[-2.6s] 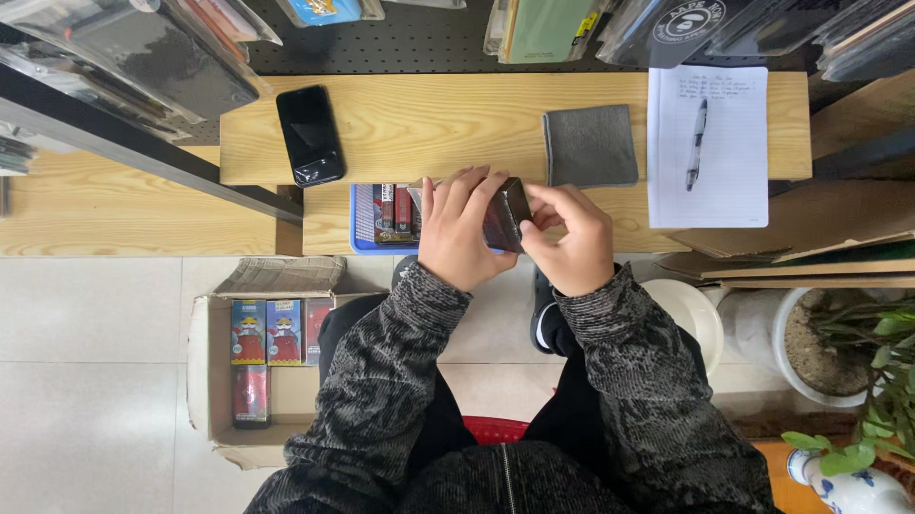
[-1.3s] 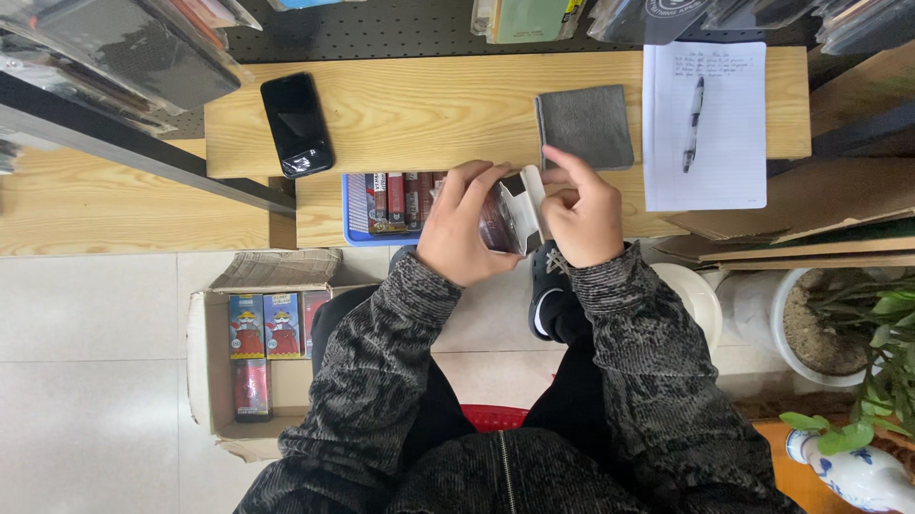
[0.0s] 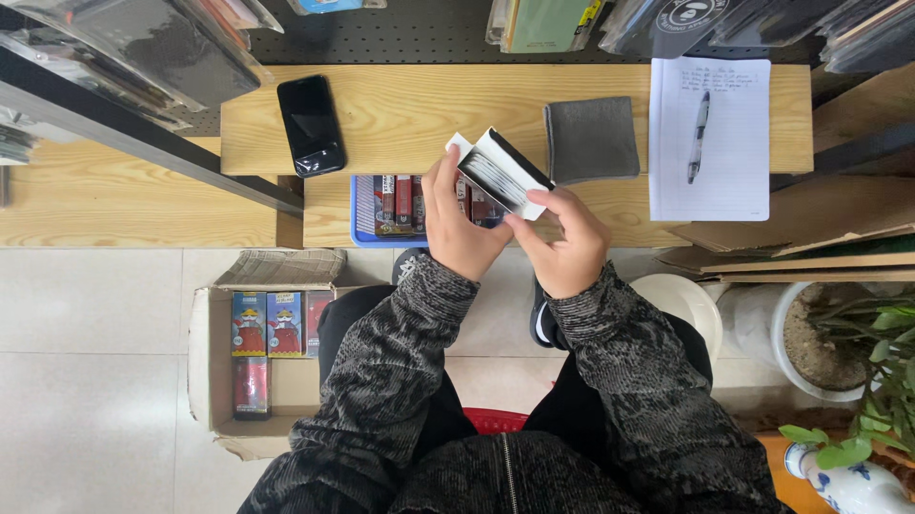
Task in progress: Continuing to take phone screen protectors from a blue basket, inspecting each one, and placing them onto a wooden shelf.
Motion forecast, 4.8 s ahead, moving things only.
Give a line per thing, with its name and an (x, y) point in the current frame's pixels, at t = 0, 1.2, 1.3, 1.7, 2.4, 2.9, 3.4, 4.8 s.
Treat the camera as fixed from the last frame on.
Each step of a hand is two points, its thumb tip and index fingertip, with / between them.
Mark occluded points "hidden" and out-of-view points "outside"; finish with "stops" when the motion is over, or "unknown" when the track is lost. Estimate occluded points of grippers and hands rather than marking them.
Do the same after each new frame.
dark red screen protector box: (493, 183) (532, 164) (544, 163) (486, 149) (414, 129) (418, 126) (405, 126) (398, 124)
stack of white sleeves: (495, 180) hidden hidden (567, 173) (601, 148) (572, 163) (565, 166) (483, 174)
left hand: (518, 210)/(450, 150) (479, 191)/(445, 145) (508, 188)/(478, 136) (426, 155)/(397, 125) (419, 174)/(396, 194) (424, 173)/(400, 192) (415, 170)/(389, 192) (528, 211)/(475, 165)
right hand: (512, 219)/(534, 196) (608, 187)/(586, 172) (615, 166)/(563, 148) (565, 170)/(569, 162) (649, 150)/(658, 147) (615, 157)/(623, 154) (604, 159)/(613, 154) unknown

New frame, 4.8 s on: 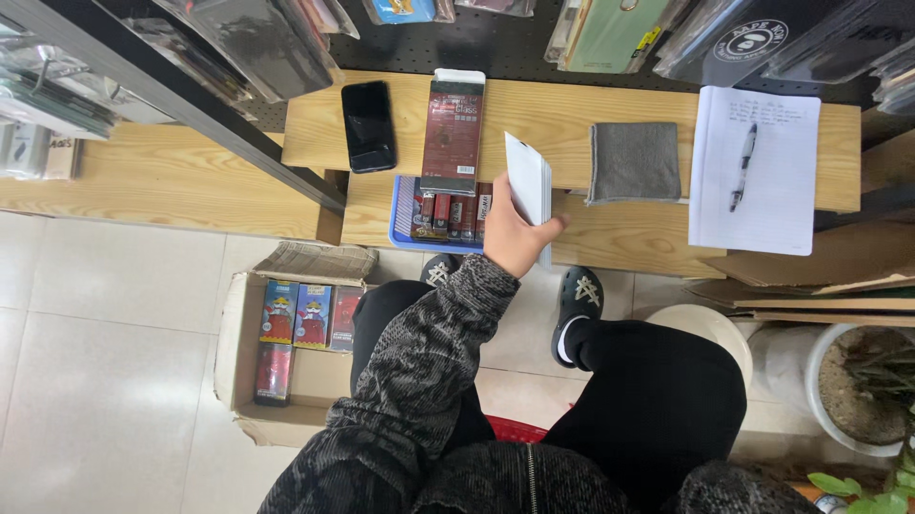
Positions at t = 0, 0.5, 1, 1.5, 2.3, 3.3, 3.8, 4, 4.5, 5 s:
black smartphone: (369, 127) (369, 127) (369, 127) (369, 127) (369, 127) (369, 127) (369, 127) (369, 127) (371, 121) (351, 73)
stack of white sleeves: (529, 186) (533, 184) (532, 182) (556, 151) (563, 147) (539, 163) stops
left hand: (570, 225)/(521, 177) (574, 223)/(523, 176) (570, 224)/(520, 176) (574, 176)/(529, 126) (563, 185)/(534, 122) (528, 181)/(514, 150) (557, 191)/(527, 153) (548, 193)/(533, 158) (398, 158)/(339, 119) (388, 105)/(314, 100)

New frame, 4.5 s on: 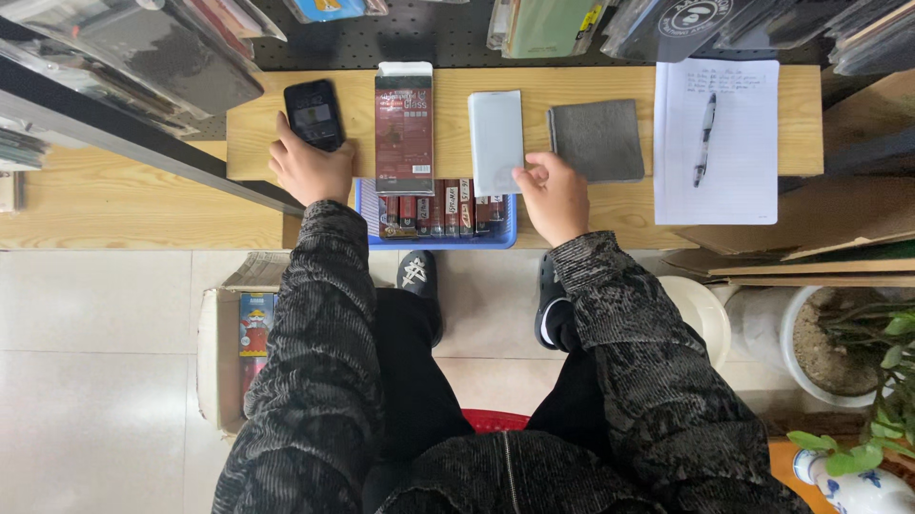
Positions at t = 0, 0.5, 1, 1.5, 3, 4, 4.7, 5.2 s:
black smartphone: (315, 120) (285, 70) (274, 52) (274, 54) (297, 59) stops
left hand: (350, 156)/(280, 120) (331, 100)/(250, 102) (325, 74)/(244, 67) (329, 81)/(244, 69) (382, 172)/(324, 141) (434, 143)/(524, 148) (438, 146)/(532, 160) (439, 157)/(537, 178)
right hand: (516, 176)/(528, 166) (507, 191)/(507, 185) (504, 195)/(503, 189) (506, 190)/(506, 186) (501, 182)/(528, 177) (496, 229)/(493, 245) (490, 244)/(495, 259) (492, 248)/(494, 257)

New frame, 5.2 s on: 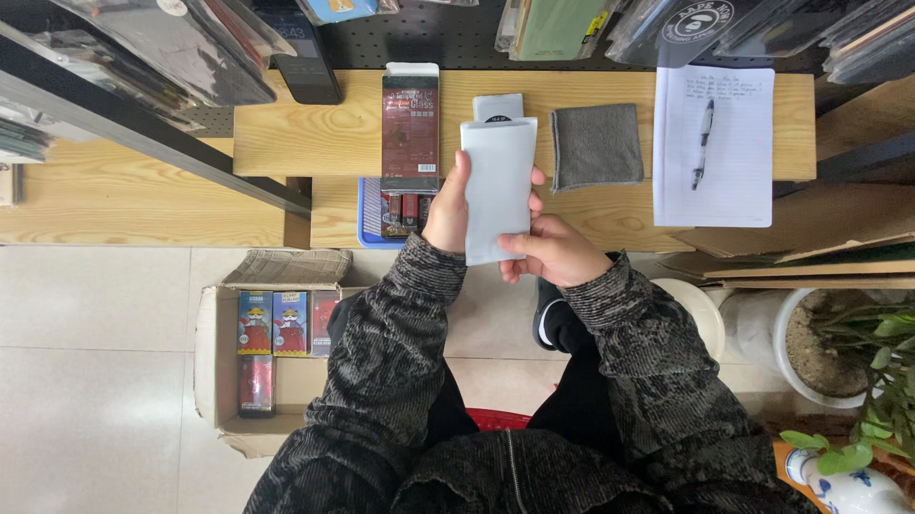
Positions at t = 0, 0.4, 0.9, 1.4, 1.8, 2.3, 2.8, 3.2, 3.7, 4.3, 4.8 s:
single white sleeve: (497, 191) (492, 190) (490, 189) (485, 185) (488, 188) (540, 245) (552, 259) (554, 269) (554, 279) (508, 310) (501, 297)
black glass screen protector: (497, 120) (491, 116) (487, 114) (482, 109) (488, 109) (568, 184) (591, 190) (594, 189) (660, 175) (542, 244) (527, 226)
left hand: (450, 158)/(545, 180) (445, 152)/(533, 176) (440, 151)/(529, 173) (436, 147)/(527, 167) (445, 154)/(531, 175) (533, 219)/(575, 244) (546, 212)/(598, 266) (541, 216)/(602, 268) (554, 240)/(606, 269) (523, 204)/(585, 237) (500, 186)/(564, 208)
right hand: (498, 248)/(499, 257) (488, 264)/(492, 265) (487, 268)/(493, 262) (492, 264)/(492, 249) (489, 260)/(486, 252) (598, 182)/(578, 180) (606, 175)/(607, 186) (632, 166)/(575, 150) (755, 127)/(696, 113) (623, 156)/(571, 150) (592, 164)/(580, 154)

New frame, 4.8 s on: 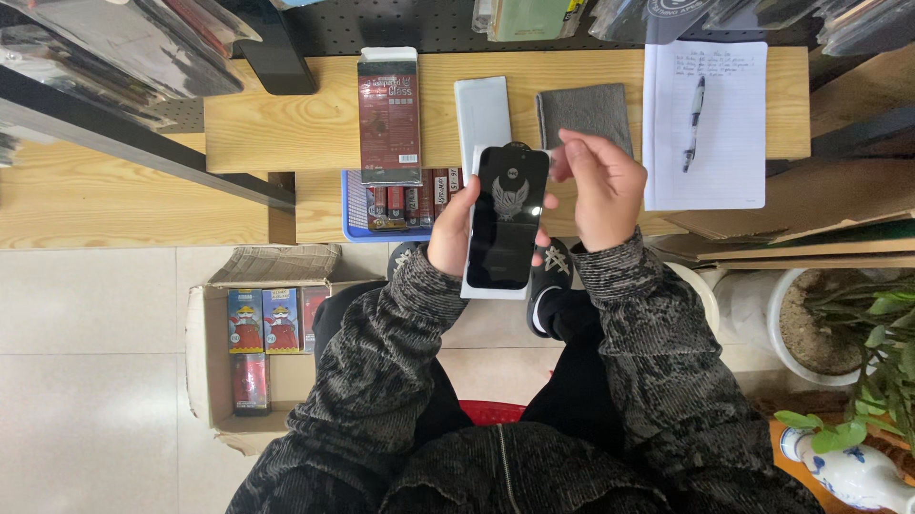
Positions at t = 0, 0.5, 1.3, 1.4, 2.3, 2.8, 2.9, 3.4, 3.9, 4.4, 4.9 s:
single white sleeve: (483, 291) (478, 286) (447, 273) (440, 266) (462, 288) (418, 128) (440, 270) (462, 289) (415, 128) (457, 276) (472, 293)
black glass screen protector: (508, 217) (497, 208) (471, 193) (459, 184) (502, 221) (453, 181) (461, 186) (496, 218) (455, 179) (478, 196) (506, 223)
left hand: (477, 176)/(545, 196) (461, 176)/(530, 186) (432, 153)/(495, 147) (419, 151)/(481, 145) (485, 184)/(530, 190) (403, 147)/(486, 148) (412, 151)/(487, 152) (472, 186)/(511, 179) (409, 150)/(479, 146) (446, 148)/(507, 149) (491, 187)/(534, 186)
right hand: (574, 148)/(561, 139) (563, 166)/(551, 166) (474, 271)/(453, 210) (467, 288)/(440, 228) (544, 214)/(524, 144) (453, 314)/(419, 262) (458, 302)/(425, 251) (529, 217)/(510, 150) (460, 317)/(426, 259) (473, 278)/(442, 225) (531, 234)/(505, 162)

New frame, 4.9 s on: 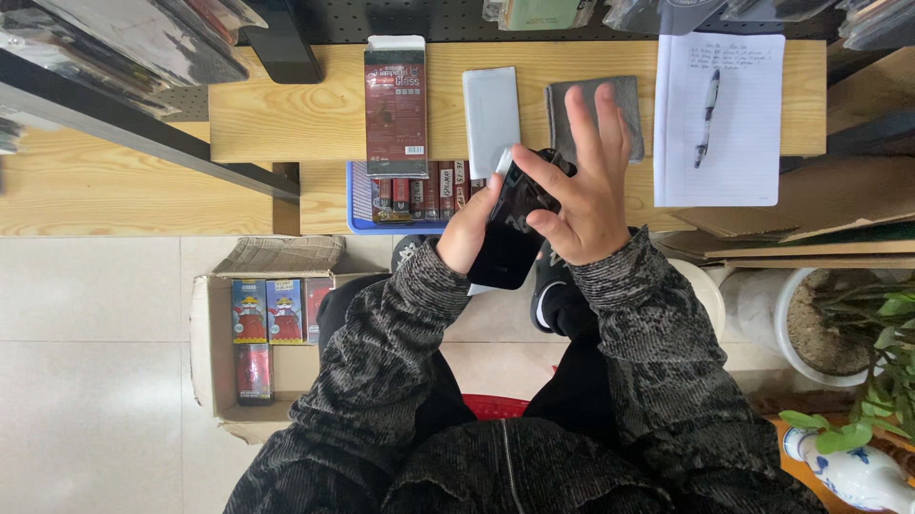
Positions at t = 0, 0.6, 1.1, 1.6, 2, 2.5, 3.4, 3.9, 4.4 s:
single white sleeve: (479, 288) (470, 284) (469, 279) (450, 253) (440, 237) (445, 225) (445, 222) (441, 213) (445, 204)
black glass screen protector: (515, 218) (504, 210) (500, 199) (462, 169) (430, 153) (428, 148) (425, 151) (452, 160) (464, 173)
left hand: (500, 181)/(543, 181) (478, 171)/(537, 176) (466, 162)/(527, 162) (423, 138)/(477, 132) (386, 125)/(452, 106) (371, 127)/(388, 89) (365, 131)/(392, 95) (406, 132)/(415, 93) (446, 139)/(451, 99)
right hand: (541, 230)/(516, 156) (547, 217)/(534, 140) (554, 204)/(541, 127) (504, 248)/(490, 169) (504, 270)/(473, 205) (492, 289)/(463, 224) (497, 272)/(478, 205) (485, 296)/(458, 233) (491, 307)/(457, 254)

